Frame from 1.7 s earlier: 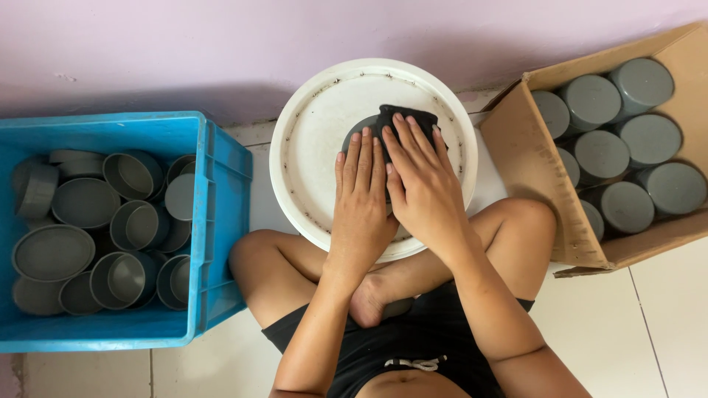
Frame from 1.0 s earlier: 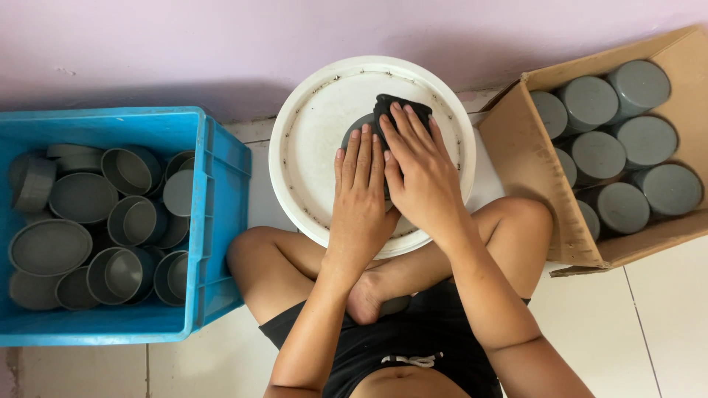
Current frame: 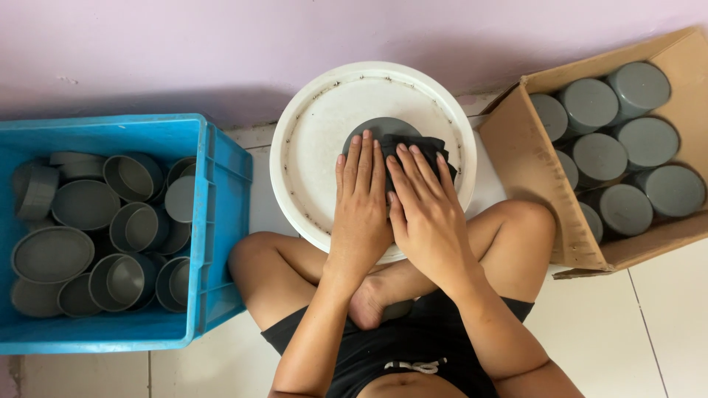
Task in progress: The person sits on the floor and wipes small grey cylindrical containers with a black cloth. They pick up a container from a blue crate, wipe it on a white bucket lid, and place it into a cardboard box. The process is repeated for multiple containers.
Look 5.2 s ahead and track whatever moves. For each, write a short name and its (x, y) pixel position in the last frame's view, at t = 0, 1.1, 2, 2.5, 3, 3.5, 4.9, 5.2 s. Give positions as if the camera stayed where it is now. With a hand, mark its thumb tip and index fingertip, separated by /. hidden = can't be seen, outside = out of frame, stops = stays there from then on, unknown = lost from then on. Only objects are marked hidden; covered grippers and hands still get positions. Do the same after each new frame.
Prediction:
black cloth: (416, 155) (406, 135) (398, 119) (412, 137) (387, 164) (401, 146) (396, 157) (410, 155)
left hand: (390, 196)/(378, 143) (396, 194)/(376, 143) (408, 202)/(378, 145) (398, 195)/(389, 159) (406, 198)/(391, 165) (407, 197)/(387, 158) (394, 203)/(314, 143) (401, 201)/(384, 154)
right hand: (391, 192)/(388, 159) (389, 166)/(382, 135) (390, 149)/(381, 117) (402, 175)/(390, 142) (334, 149)/(322, 154) (360, 121)/(338, 120) (377, 141)/(359, 112) (399, 122)/(406, 99)

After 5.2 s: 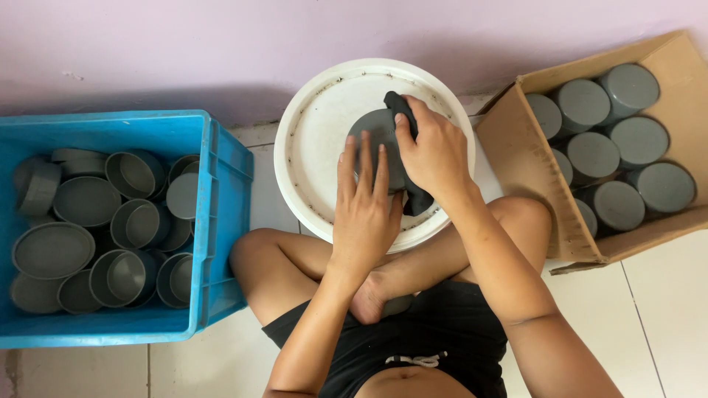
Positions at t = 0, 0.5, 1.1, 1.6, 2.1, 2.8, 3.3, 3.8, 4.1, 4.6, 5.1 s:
black cloth: (408, 149) (429, 166) (382, 126) (412, 145) (426, 204) (320, 144) (352, 98) (430, 194) (514, 147) (465, 130) (450, 128)
left hand: (400, 193)/(383, 146) (400, 190)/(400, 158) (399, 197)/(401, 164) (397, 191)/(398, 159) (403, 164)/(397, 155) (405, 150)/(396, 166) (402, 158)/(409, 170) (417, 158)/(397, 160) (413, 169)/(397, 154) (420, 193)/(401, 155) (420, 193)/(399, 155)
right hand: (397, 117)/(404, 95) (411, 112)/(411, 109) (334, 201)/(362, 213) (398, 133)/(391, 98) (420, 211)/(421, 187) (295, 148)/(299, 140) (332, 137)/(344, 131) (403, 228)/(389, 231) (529, 150)/(524, 117) (450, 150)/(452, 121) (449, 136)/(438, 118)

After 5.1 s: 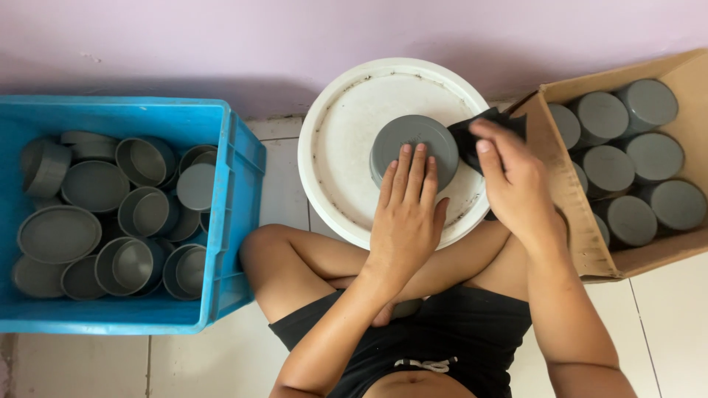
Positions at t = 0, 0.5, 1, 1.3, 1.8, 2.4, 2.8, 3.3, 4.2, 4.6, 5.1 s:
black cloth: (485, 136) (472, 139) (402, 125) (394, 133) (430, 131) (458, 170) (435, 159) (398, 130) (407, 163) (425, 151) (414, 117)
grey cylindrical container: (414, 154) (413, 154) (416, 165) (418, 162) (411, 158) (413, 160) (409, 159) (405, 161) (399, 171) (409, 164) (410, 159)
left hand: (447, 200)/(431, 160) (443, 201)/(431, 161) (442, 205)/(434, 164) (443, 203)/(433, 162) (438, 197)/(429, 164) (443, 196)/(433, 166) (397, 170)/(395, 129) (402, 214)/(366, 128) (413, 214)/(368, 133) (411, 218)/(382, 133) (418, 212)/(394, 139)
right hand: (483, 144)/(473, 125) (463, 158)/(461, 140) (356, 166)/(366, 188) (339, 171)/(367, 188) (435, 128)/(431, 110) (451, 183)/(462, 149) (427, 197)/(415, 166) (373, 158)/(366, 121) (402, 143)/(399, 112) (405, 193)/(408, 153) (402, 146)/(401, 110)

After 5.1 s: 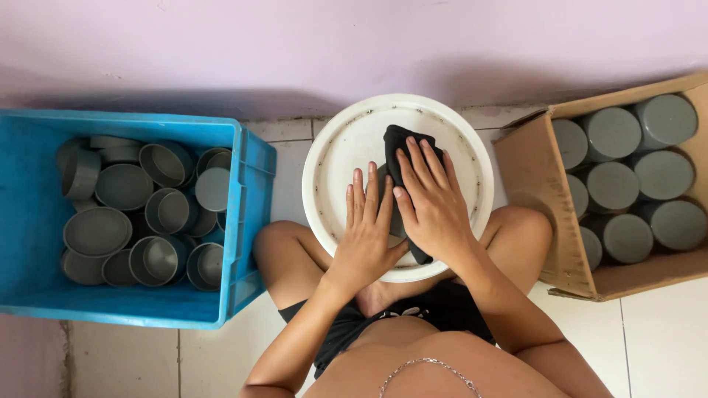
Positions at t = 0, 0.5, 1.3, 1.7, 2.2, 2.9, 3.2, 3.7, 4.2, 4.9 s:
black cloth: (409, 160) (430, 181) (416, 155) (432, 185) (381, 169) (436, 172) (381, 163) (409, 204) (406, 162) (427, 178)
left hand: (411, 241)/(391, 178) (413, 227)/(402, 188) (422, 231)/(405, 185) (423, 233)/(406, 190) (386, 221)/(360, 186) (417, 235)/(357, 180) (407, 222)/(357, 182) (396, 230)/(364, 187) (416, 231)/(380, 182) (416, 221)/(419, 196)
right hand: (397, 187)/(398, 153) (411, 217)/(414, 182) (410, 183)/(402, 146) (426, 224)/(418, 186) (370, 214)/(359, 184) (428, 201)/(425, 169) (365, 201)/(354, 172) (399, 245)/(385, 218) (390, 187)/(384, 156) (415, 171)/(416, 143)

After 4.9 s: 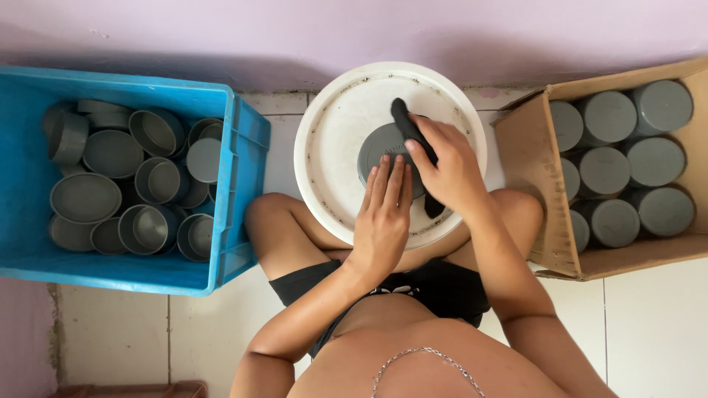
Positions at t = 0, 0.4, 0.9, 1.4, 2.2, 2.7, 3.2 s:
black cloth: (418, 149) (378, 148) (426, 162) (435, 170) (436, 174) (459, 158) (412, 172)
grey cylindrical container: (395, 160) (394, 165) (395, 161) (398, 162) (398, 154) (403, 146) (401, 158)
left hand: (406, 192)/(409, 166) (405, 198)/(405, 172) (407, 198)/(406, 167) (365, 195)/(396, 165) (411, 197)/(400, 158) (415, 183)/(398, 140) (360, 156)/(368, 181)
right hand: (406, 141)/(408, 113) (358, 148)/(357, 142) (414, 178)/(428, 130) (414, 201)/(438, 138) (416, 196)/(438, 149) (464, 176)/(486, 148) (404, 182)/(402, 163)

